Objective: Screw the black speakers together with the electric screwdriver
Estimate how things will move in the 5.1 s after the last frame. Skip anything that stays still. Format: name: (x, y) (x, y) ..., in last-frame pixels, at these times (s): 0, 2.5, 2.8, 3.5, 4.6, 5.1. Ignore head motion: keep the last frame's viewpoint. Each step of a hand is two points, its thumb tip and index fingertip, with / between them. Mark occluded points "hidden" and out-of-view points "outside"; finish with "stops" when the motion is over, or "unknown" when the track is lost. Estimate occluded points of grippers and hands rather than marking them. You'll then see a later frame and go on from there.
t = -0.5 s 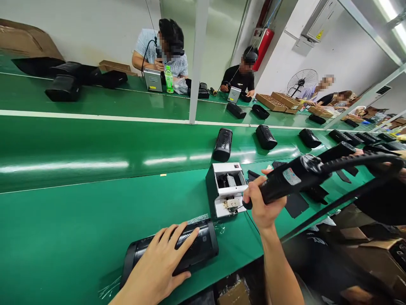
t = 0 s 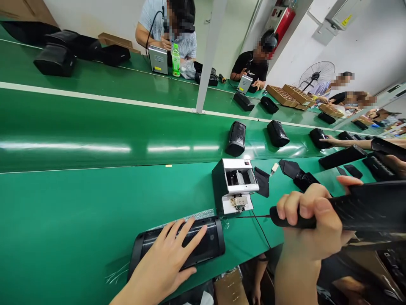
black electric screwdriver: (352, 210) outside outside (321, 227) hidden outside
right hand: (313, 195)/(342, 181) (361, 259)/(388, 222) (326, 206)/(349, 195) (274, 213)/(302, 192) unknown

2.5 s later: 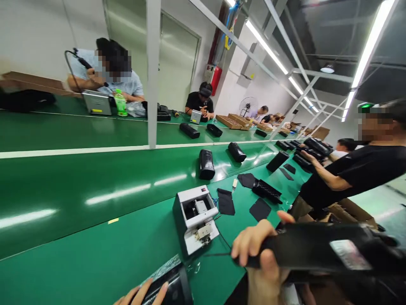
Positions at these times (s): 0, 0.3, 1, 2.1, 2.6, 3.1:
black electric screwdriver: (317, 250) (288, 218) (224, 240) hidden (276, 214) (241, 205)
right hand: (259, 251)/(270, 214) (247, 215)/(259, 200) (200, 242)/(213, 215) unknown

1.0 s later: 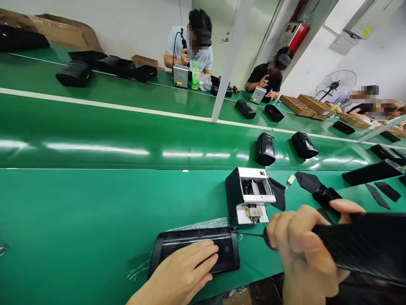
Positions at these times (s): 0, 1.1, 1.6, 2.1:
black electric screwdriver: (355, 242) hidden outside (342, 207)

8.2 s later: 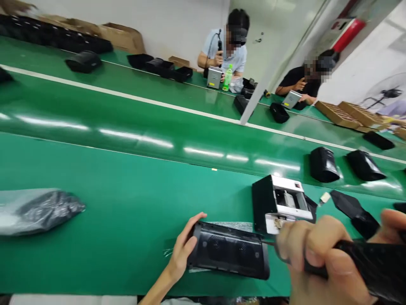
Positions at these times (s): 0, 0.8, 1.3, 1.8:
black electric screwdriver: (355, 264) hidden hidden outside

